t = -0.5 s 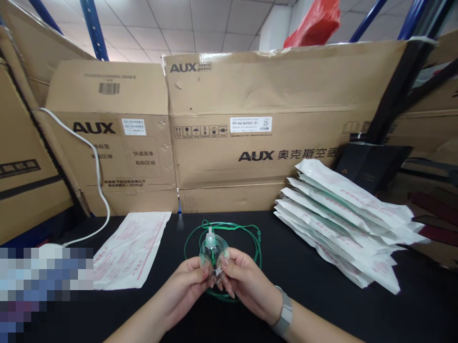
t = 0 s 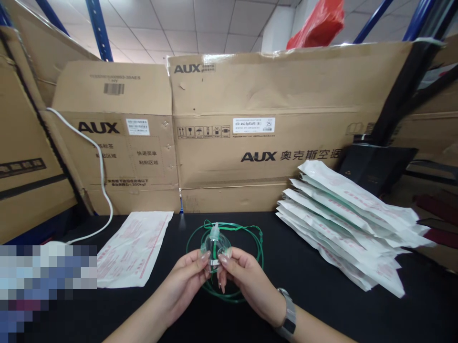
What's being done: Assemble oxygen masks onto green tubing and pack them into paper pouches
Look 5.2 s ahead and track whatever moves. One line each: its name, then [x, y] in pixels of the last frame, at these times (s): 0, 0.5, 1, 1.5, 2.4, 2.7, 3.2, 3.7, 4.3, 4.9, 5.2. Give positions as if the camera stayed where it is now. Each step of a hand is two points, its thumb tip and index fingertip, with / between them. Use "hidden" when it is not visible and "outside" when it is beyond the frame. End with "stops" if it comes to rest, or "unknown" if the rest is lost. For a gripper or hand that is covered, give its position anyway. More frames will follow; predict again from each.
left hand: [210, 255]/[214, 260] [210, 255]/[214, 261] [212, 256]/[214, 266] [212, 258]/[209, 271] [217, 264]/[221, 275] [213, 259]/[217, 270] [211, 254]/[219, 267] [218, 267]/[212, 271] [217, 264]/[210, 276] [211, 258]/[212, 274] [210, 255]/[214, 265]
right hand: [221, 254]/[219, 265] [219, 261]/[219, 266] [214, 273]/[219, 265] [221, 258]/[221, 264] [225, 257]/[229, 270] [224, 259]/[222, 267] [224, 257]/[223, 266] [223, 255]/[220, 266] [221, 259]/[219, 265] [222, 260]/[221, 267] [223, 255]/[222, 264]

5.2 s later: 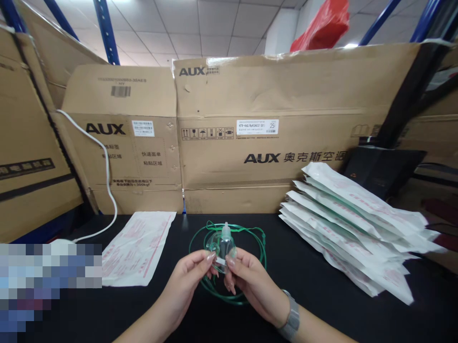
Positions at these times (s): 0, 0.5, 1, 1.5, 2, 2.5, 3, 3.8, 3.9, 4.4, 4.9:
clear oxygen mask: [221, 250] [220, 251] [223, 255] [221, 259] [218, 254] [219, 253] [219, 253] [219, 259] [221, 263] [227, 269] [226, 284]
left hand: [214, 257]/[218, 266] [213, 257]/[212, 270] [216, 260]/[215, 275] [212, 258]/[221, 265] [218, 261]/[227, 289] [220, 263]/[216, 268] [221, 266]/[215, 271] [225, 275]/[217, 276] [228, 282]/[216, 284] [232, 291]/[227, 284] [228, 287]/[219, 299]
right hand: [226, 257]/[225, 265] [225, 261]/[224, 267] [225, 269]/[224, 272] [226, 268]/[221, 276] [224, 262]/[222, 275] [222, 268]/[223, 271] [216, 281]/[218, 273] [231, 261]/[220, 248] [231, 263]/[219, 245] [219, 270]/[223, 252] [217, 272]/[221, 273]

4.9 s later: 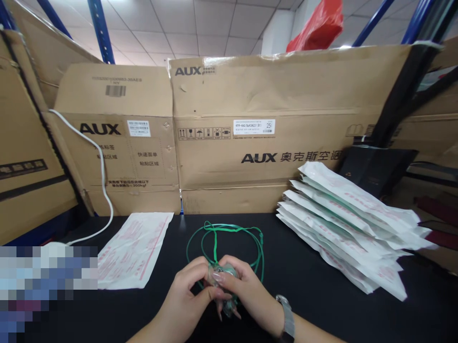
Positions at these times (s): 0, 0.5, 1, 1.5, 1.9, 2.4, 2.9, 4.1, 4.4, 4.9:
clear oxygen mask: [223, 284] [223, 276] [223, 274] [216, 261] [212, 249] [216, 251] [212, 252] [215, 259] [218, 264] [214, 253]
left hand: [225, 287]/[216, 299] [226, 278]/[213, 285] [225, 275]/[217, 282] [216, 260]/[211, 271] [209, 251]/[202, 264] [217, 264]/[218, 269] [215, 263]/[214, 270] [221, 272]/[222, 279] [226, 282]/[228, 288] [214, 260]/[216, 266]
right hand: [214, 272]/[218, 274] [216, 261]/[221, 266] [217, 259]/[222, 261] [227, 246]/[220, 243] [217, 276]/[216, 271] [222, 266]/[228, 271] [217, 278]/[222, 269] [227, 274]/[228, 271] [229, 283]/[230, 280] [227, 258]/[226, 271]

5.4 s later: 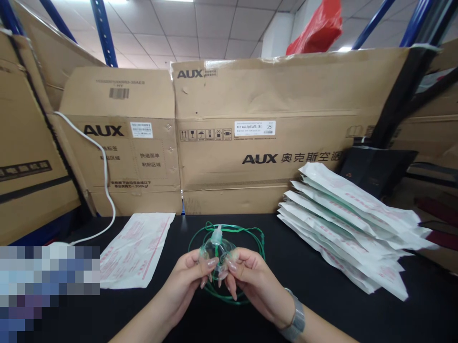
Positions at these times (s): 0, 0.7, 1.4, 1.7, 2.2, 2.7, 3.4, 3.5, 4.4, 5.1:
clear oxygen mask: [218, 252] [218, 255] [217, 254] [214, 257] [212, 262] [214, 263] [212, 279] [210, 291] [212, 287] [219, 295]
left hand: [217, 260]/[216, 266] [222, 267]/[217, 270] [218, 265]/[218, 270] [221, 272]/[217, 280] [225, 280]/[225, 275] [232, 289]/[230, 285] [189, 250]/[213, 276] [207, 260]/[213, 275] [221, 262]/[215, 280] [224, 271]/[220, 289]
right hand: [228, 261]/[229, 272] [227, 266]/[227, 275] [218, 281]/[224, 269] [224, 270]/[223, 263] [224, 278]/[226, 276] [222, 279]/[224, 278] [228, 287]/[234, 283] [228, 299]/[234, 289] [220, 283]/[224, 280] [225, 290]/[227, 283]

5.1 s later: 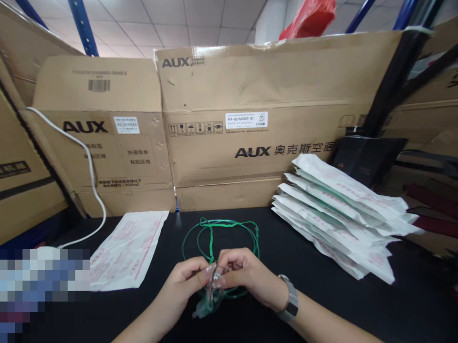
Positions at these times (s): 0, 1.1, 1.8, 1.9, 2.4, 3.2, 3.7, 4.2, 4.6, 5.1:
clear oxygen mask: [210, 292] [208, 285] [213, 295] [210, 293] [208, 274] [212, 279] [219, 284] [225, 290] [223, 291] [220, 286]
left hand: [216, 267]/[212, 285] [211, 258]/[209, 274] [217, 269]/[212, 284] [214, 265]/[210, 279] [203, 251]/[201, 264] [212, 260]/[207, 269] [213, 263]/[212, 276] [218, 271]/[217, 282] [215, 266]/[216, 279] [214, 263]/[218, 277]
right hand: [217, 287]/[219, 278] [213, 278]/[216, 272] [214, 288]/[219, 286] [214, 281]/[218, 282] [215, 274]/[217, 261] [213, 280]/[215, 265] [219, 256]/[222, 267] [219, 260]/[222, 274] [217, 255]/[221, 272] [218, 249]/[222, 272]

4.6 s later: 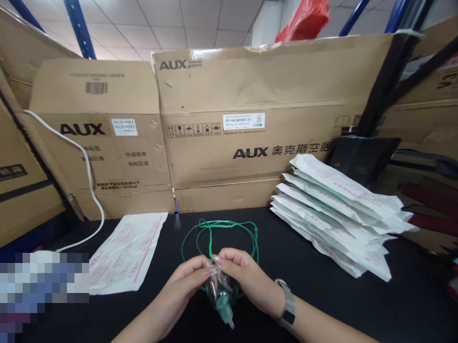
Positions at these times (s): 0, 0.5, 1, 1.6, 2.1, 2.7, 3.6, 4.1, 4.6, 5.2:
clear oxygen mask: [222, 292] [219, 286] [223, 276] [220, 279] [223, 278] [199, 249] [207, 253] [211, 272] [207, 279] [206, 282]
green elastic strap: [213, 225] [213, 225] [213, 225] [213, 225] [213, 225] [211, 225] [236, 225] [237, 233] stops
left hand: [214, 267]/[215, 280] [213, 264]/[217, 278] [216, 268]/[219, 276] [217, 271]/[210, 285] [214, 258]/[222, 270] [187, 239]/[191, 235] [202, 249]/[209, 239] [210, 257]/[211, 260] [210, 259]/[206, 272] [210, 260]/[205, 275]
right hand: [215, 256]/[220, 273] [217, 250]/[221, 272] [221, 243]/[227, 263] [219, 251]/[227, 269] [217, 246]/[224, 261] [217, 279]/[205, 274] [228, 235]/[229, 239] [216, 259]/[221, 268] [215, 274]/[220, 282] [213, 276]/[219, 283]

